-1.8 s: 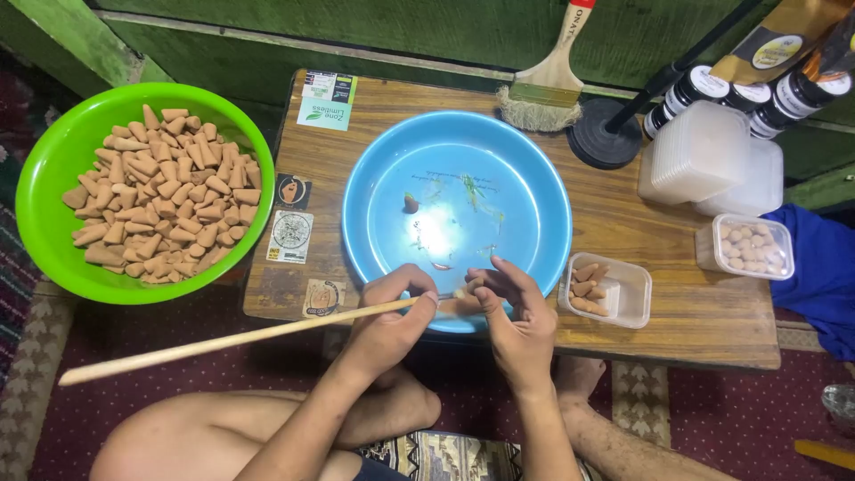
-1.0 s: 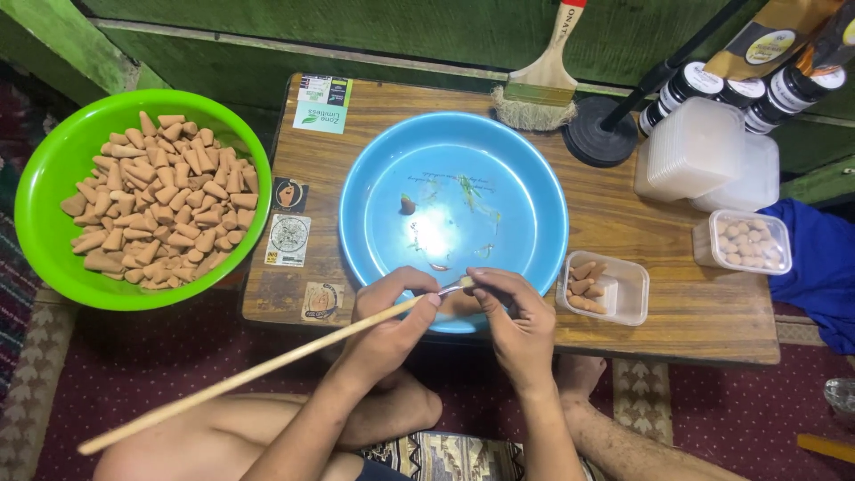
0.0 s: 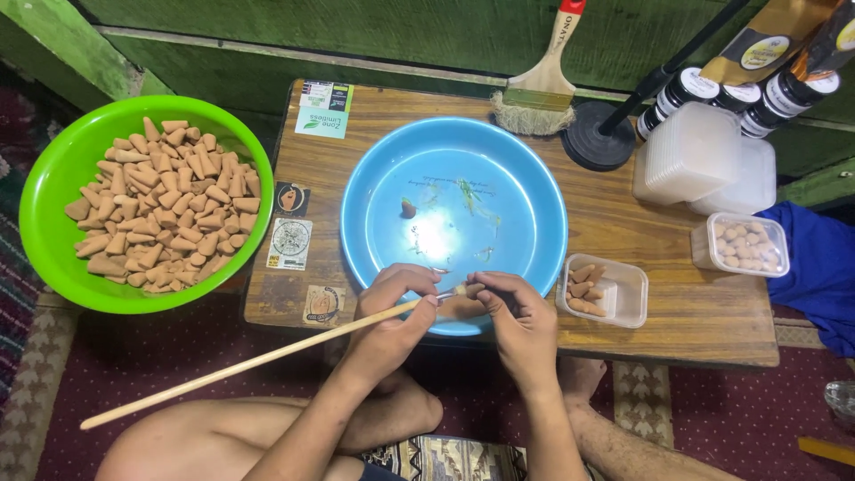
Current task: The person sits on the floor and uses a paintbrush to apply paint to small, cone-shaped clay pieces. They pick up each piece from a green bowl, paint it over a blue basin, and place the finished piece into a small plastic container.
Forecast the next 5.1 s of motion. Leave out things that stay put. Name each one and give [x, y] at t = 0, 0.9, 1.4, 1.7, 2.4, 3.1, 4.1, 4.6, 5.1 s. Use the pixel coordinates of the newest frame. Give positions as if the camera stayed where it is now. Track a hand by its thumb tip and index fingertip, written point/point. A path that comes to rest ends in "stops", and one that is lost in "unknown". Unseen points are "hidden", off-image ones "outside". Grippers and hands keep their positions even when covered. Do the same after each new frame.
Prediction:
long thin wooden paintbrush: [274, 355] [271, 364] [280, 349] [281, 352] [283, 362] [281, 357] [288, 372] [282, 371] [286, 354]
left hand: [438, 293]/[438, 296] [435, 288]/[436, 290] [439, 295]/[441, 290] [439, 296]/[442, 291] [441, 298]/[442, 290] [436, 298]/[438, 299] [431, 292]/[444, 294] [438, 304]/[452, 301] [440, 304]/[456, 302]
right hand: [480, 288]/[476, 277] [478, 286]/[479, 268] [476, 290]/[475, 275] [480, 289]/[487, 260] [490, 283]/[478, 278] [475, 291]/[483, 275] [486, 286]/[484, 286] [481, 287]/[498, 260] [477, 293]/[493, 271]

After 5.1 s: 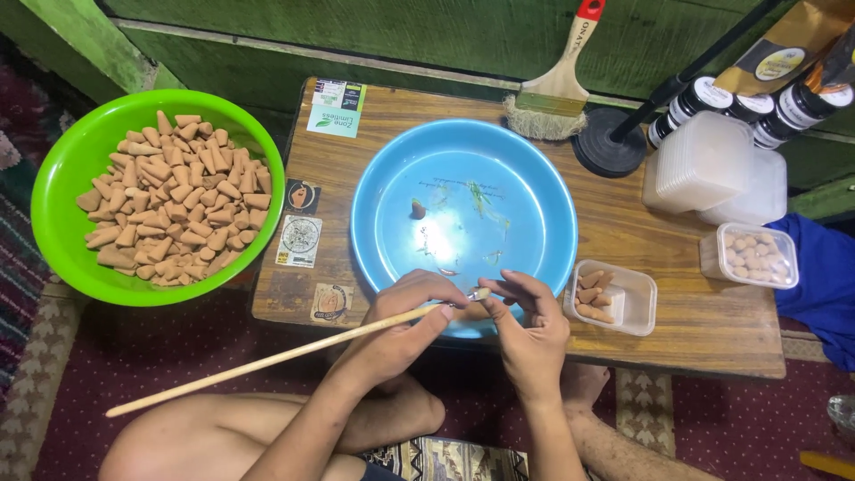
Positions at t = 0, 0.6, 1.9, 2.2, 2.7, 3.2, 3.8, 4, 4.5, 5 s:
long thin wooden paintbrush: [297, 351] [297, 356] [283, 334] [284, 336] [316, 377] [306, 379] [267, 359] [282, 330] [279, 325] [273, 334]
small brown clay cone: [482, 297] [486, 292] [482, 294] [484, 296] [473, 301] [465, 299] [477, 293] stops
left hand: [451, 306]/[466, 305] [445, 301]/[459, 300] [439, 294]/[451, 300] [442, 294]/[450, 302] [459, 310]/[464, 303] [453, 303]/[458, 301] [434, 301]/[433, 301] [440, 297]/[436, 308] [437, 298]/[439, 298] [439, 300]/[440, 300]
right hand: [487, 296]/[503, 275] [492, 296]/[509, 276] [491, 296]/[503, 272] [490, 300]/[502, 276] [491, 305]/[490, 299] [475, 307]/[473, 290] [484, 297]/[480, 280] stops

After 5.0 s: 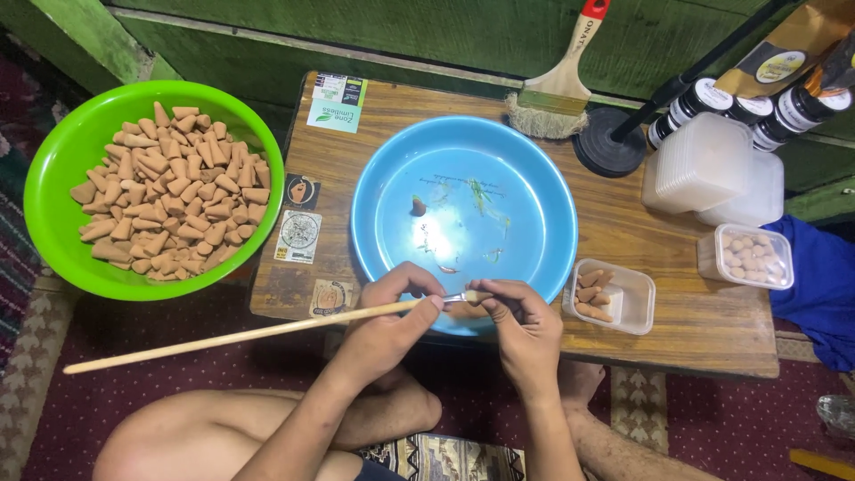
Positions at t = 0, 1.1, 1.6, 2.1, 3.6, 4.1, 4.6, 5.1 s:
long thin wooden paintbrush: [272, 330] [285, 354] [293, 329] [287, 330] [277, 325] [283, 324] stops
right hand: [483, 295]/[482, 284] [499, 287]/[494, 276] [500, 286]/[499, 273] [500, 286]/[498, 274] [499, 293]/[506, 278] [490, 292]/[486, 270] [484, 292]/[476, 275] [482, 295]/[471, 280]

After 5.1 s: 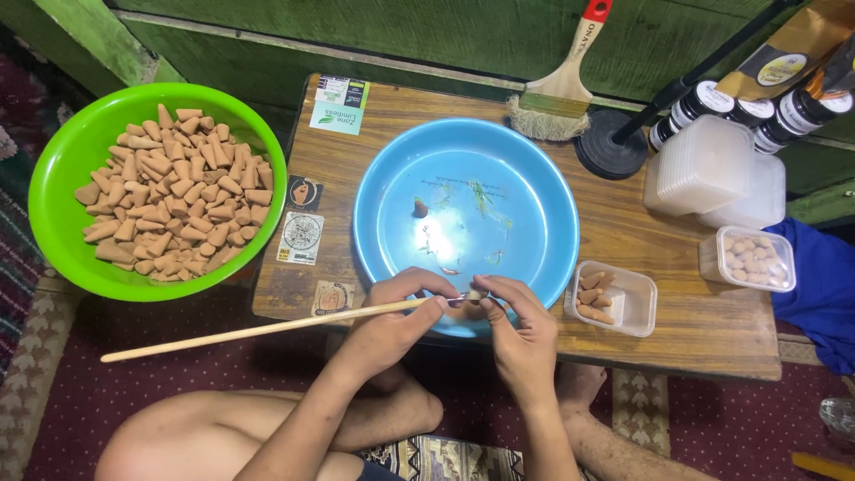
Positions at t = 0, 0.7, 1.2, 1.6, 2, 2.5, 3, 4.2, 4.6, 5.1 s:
long thin wooden paintbrush: [291, 325] [291, 335] [320, 355] [310, 341] [311, 331] [313, 327] [309, 332] [293, 325] [297, 330] [298, 334]
small brown clay cone: [478, 295] [488, 295] [492, 286] [499, 285] [503, 284] [497, 288] [500, 284] [488, 289] [475, 284] [476, 293]
left hand: [445, 299]/[455, 300] [449, 299]/[458, 305] [445, 300]/[454, 290] [442, 303]/[454, 299] [439, 305]/[456, 309] [436, 305]/[452, 313] [424, 298]/[443, 301] [430, 298]/[446, 309] stops
right hand: [484, 296]/[473, 282] [494, 295]/[487, 280] [494, 289]/[495, 273] [502, 290]/[503, 270] [508, 289]/[510, 268] [502, 291]/[504, 283] [501, 287]/[512, 266] [487, 285]/[493, 270] [476, 294]/[478, 268] [481, 290]/[478, 273]

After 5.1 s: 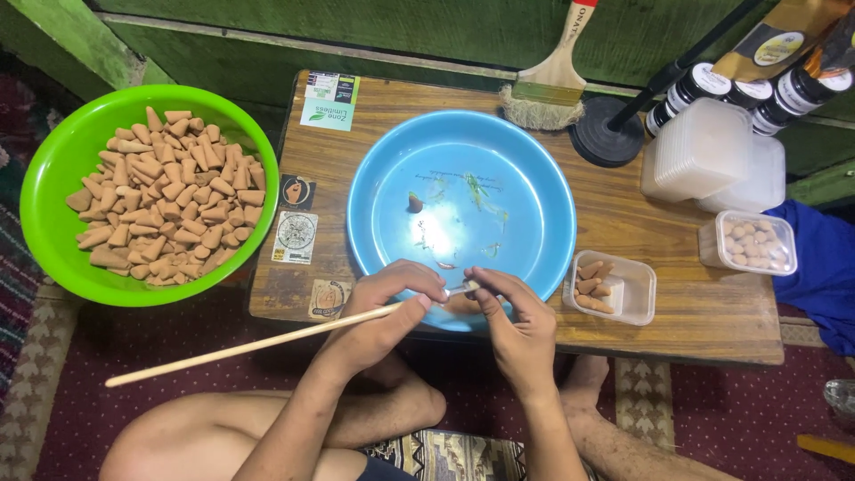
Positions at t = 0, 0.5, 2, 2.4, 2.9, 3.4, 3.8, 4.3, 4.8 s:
long thin wooden paintbrush: [293, 335] [299, 335] [310, 344] [312, 334] [290, 338] [299, 344] [281, 348] [279, 353] [289, 347]
small brown clay cone: [472, 289] [497, 284] [487, 284] [487, 283] [490, 283] [486, 287] [492, 286] [489, 284] [481, 285]
right hand: [477, 285]/[473, 268] [503, 284]/[506, 262] [498, 280]/[492, 278] [494, 285]/[489, 271] [498, 287]/[502, 266] [484, 294]/[492, 272] [495, 290]/[500, 269] [497, 283]/[495, 267] [491, 286]/[497, 276]

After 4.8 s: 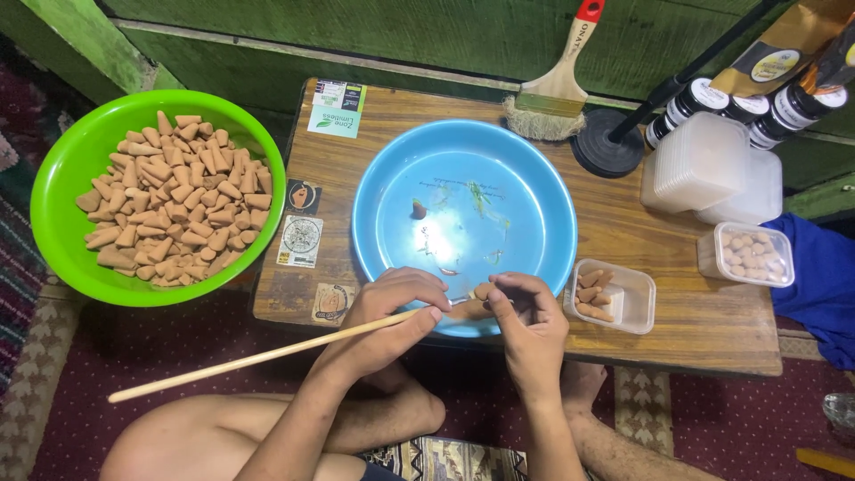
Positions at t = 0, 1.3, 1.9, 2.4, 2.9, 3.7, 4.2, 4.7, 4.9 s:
long thin wooden paintbrush: [295, 347] [284, 319] [283, 317] [279, 332] [297, 328] [292, 320] [373, 371] [319, 348] [307, 340]
left hand: [438, 311]/[450, 312] [427, 306]/[437, 316] [423, 299]/[435, 306] [419, 285]/[430, 288] [426, 300]/[446, 304] [425, 293]/[442, 299] [432, 293]/[435, 285] [436, 304]/[445, 310] [435, 300]/[441, 303]
right hand: [493, 292]/[499, 282] [487, 296]/[491, 269] [487, 296]/[487, 271] [485, 296]/[481, 274] [485, 296]/[487, 272] [489, 293]/[505, 271] [484, 295]/[493, 273] [490, 286]/[493, 261] [492, 286]/[491, 263]

